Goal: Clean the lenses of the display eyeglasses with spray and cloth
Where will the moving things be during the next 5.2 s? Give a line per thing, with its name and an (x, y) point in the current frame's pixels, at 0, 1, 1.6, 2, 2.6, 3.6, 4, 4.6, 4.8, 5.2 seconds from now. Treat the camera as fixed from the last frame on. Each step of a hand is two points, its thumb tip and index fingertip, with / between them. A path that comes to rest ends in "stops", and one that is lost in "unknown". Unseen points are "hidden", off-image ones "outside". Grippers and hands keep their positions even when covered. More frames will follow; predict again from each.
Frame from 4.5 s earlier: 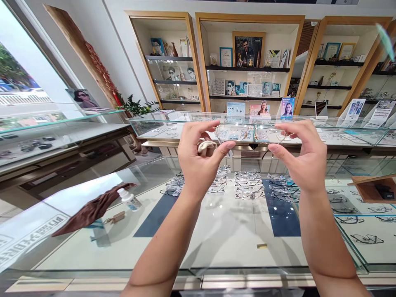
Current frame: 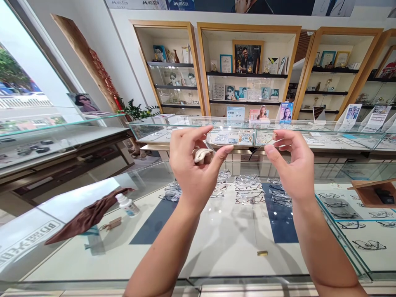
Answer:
left hand: (233, 147)/(214, 128) (232, 144)/(217, 127) (234, 144)/(220, 128) (234, 144)/(220, 127) (235, 146)/(219, 123) (230, 145)/(200, 119) stops
right hand: (266, 145)/(272, 134) (269, 145)/(278, 131) (268, 146)/(279, 132) (269, 146)/(281, 133) (262, 152)/(273, 137) (260, 148)/(270, 133) (261, 148)/(270, 134) (260, 147)/(269, 132) (260, 148)/(269, 131) (272, 149)/(276, 128)

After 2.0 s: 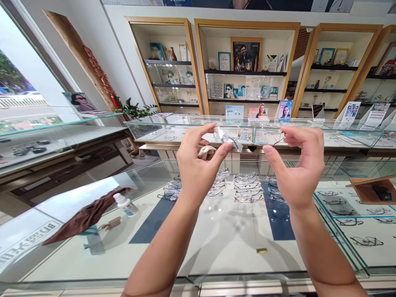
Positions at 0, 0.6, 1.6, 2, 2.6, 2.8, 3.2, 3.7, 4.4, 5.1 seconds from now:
thin gold-rimmed eyeglasses: (249, 136) (246, 138) (237, 133) (238, 133) (235, 135) (235, 134) (239, 131) (237, 132) (239, 135) (239, 135)
cream cleaning cloth: (207, 152) (207, 151) (200, 157) (201, 157) (200, 161) (200, 161) (201, 157) stops
left hand: (232, 142)/(218, 126) (233, 144)/(216, 121) (227, 143)/(196, 117) (227, 144)/(197, 117) (229, 145)/(197, 118) (228, 145)/(196, 118) (227, 145)/(197, 118) (229, 145)/(198, 119) (230, 146)/(200, 119) (229, 145)/(202, 119)
right hand: (267, 144)/(278, 131) (259, 150)/(270, 135) (258, 146)/(267, 131) (259, 147)/(268, 132) (258, 145)/(267, 130) (258, 146)/(267, 129) (270, 147)/(274, 126) (275, 141)/(270, 127) (278, 138)/(266, 130) (275, 136)/(269, 132)

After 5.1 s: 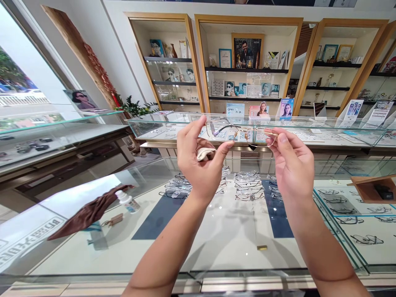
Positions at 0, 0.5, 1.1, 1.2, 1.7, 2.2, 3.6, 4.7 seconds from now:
thin gold-rimmed eyeglasses: (241, 132) (241, 132) (244, 135) (246, 135) (246, 136) (241, 137) (240, 137) (251, 155)
cream cleaning cloth: (205, 154) (205, 152) (205, 153) (207, 150) (209, 152) (210, 155) (206, 154) (221, 166)
left hand: (231, 143)/(204, 116) (232, 141)/(205, 113) (234, 140)/(211, 119) (235, 140)/(214, 121) (236, 141)/(215, 122) (237, 142)/(210, 121) (231, 141)/(205, 117) (241, 145)/(245, 136)
right hand: (278, 133)/(271, 130) (277, 133)/(271, 130) (278, 130)/(271, 130) (279, 131)/(273, 131) (279, 130)/(276, 134) (272, 131)/(268, 134) (271, 132)/(271, 134) (253, 161)/(242, 139)

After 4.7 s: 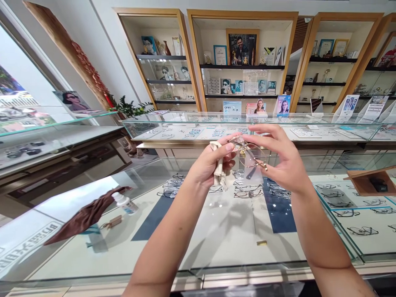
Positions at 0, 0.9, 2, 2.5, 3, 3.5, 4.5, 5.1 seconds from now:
thin gold-rimmed eyeglasses: (246, 153) (266, 154) (287, 194) (287, 195) (285, 197) (285, 197) hidden hidden
dark-rimmed eyeglasses: hidden hidden hidden hidden (280, 184) (277, 167) (243, 190) (242, 189)
cream cleaning cloth: (218, 165) (216, 155) (209, 159) (209, 160) (210, 164) (225, 169) (222, 201) (221, 198)
left hand: (237, 143)/(242, 134) (241, 156)/(237, 153) (233, 160)/(228, 161) (234, 161)/(228, 160) (224, 169)/(221, 177) (243, 174)/(240, 178) (236, 191)/(233, 194) (235, 193)/(234, 195)
right hand: (250, 159)/(238, 137) (268, 157)/(269, 159) (293, 195)/(291, 198) (291, 193)/(290, 194) (288, 186)/(286, 187) (279, 168)/(280, 168) (249, 191)/(241, 192) (249, 192)/(240, 192)

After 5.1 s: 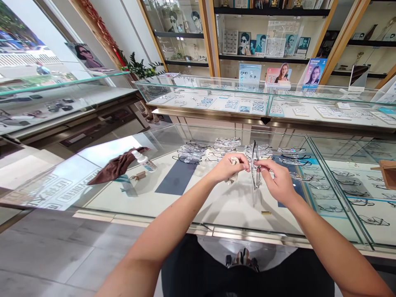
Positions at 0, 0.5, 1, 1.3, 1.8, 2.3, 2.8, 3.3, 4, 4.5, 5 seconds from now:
dark-rimmed eyeglasses: (255, 164) (254, 164) (253, 164) (254, 166) (261, 167) (263, 168) (259, 160) stops
cream cleaning cloth: (233, 169) (235, 168) (235, 169) (236, 169) (231, 170) (224, 169) (233, 173) stops
left hand: (247, 167)/(245, 169) (249, 164)/(246, 168) (253, 166)/(245, 168) (255, 169)/(245, 169) (244, 164)/(237, 165) (232, 150)/(225, 154) (252, 162)/(247, 165) (252, 163)/(244, 163) (249, 151)/(240, 156) (248, 152)/(239, 156) (247, 151)/(236, 156)
right hand: (262, 167)/(252, 166) (261, 166)/(251, 165) (261, 163)/(258, 166) (254, 166)/(256, 170) (261, 165)/(264, 169) (264, 166)/(267, 170) (267, 160)/(268, 164) (266, 160)/(266, 162) (271, 158)/(272, 157) (270, 158)/(271, 157) (265, 162)/(265, 159)

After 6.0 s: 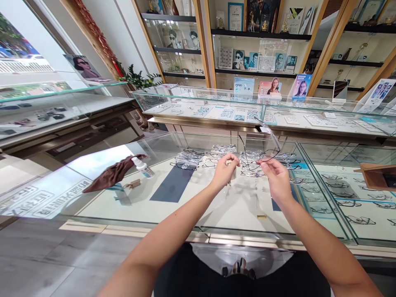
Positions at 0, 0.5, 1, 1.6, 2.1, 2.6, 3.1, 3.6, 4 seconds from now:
dark-rimmed eyeglasses: (260, 159) (263, 158) (271, 152) (282, 147) (274, 156) (260, 168) (253, 178) (256, 165) (265, 159)
cream cleaning cloth: (230, 172) (213, 187) (212, 190) stops
small white spray bottle: (143, 167) (143, 167) (143, 167) (150, 151) (224, 154) (228, 164) (233, 170) (242, 177) (179, 137)
left hand: (239, 160)/(236, 162) (217, 188)/(216, 189) (143, 164)/(141, 170) (167, 146)/(162, 149) (214, 130)/(224, 157) (222, 141)/(225, 170) (243, 159)/(233, 173) (253, 173)/(236, 180) (186, 137)/(185, 140)
right hand: (261, 163)/(260, 163) (270, 158)/(267, 156) (271, 156)/(272, 154) (282, 151)/(284, 147) (271, 156)/(272, 159) (255, 165)/(256, 169) (249, 173)/(249, 176) (256, 165)/(255, 169) (265, 158)/(264, 161)

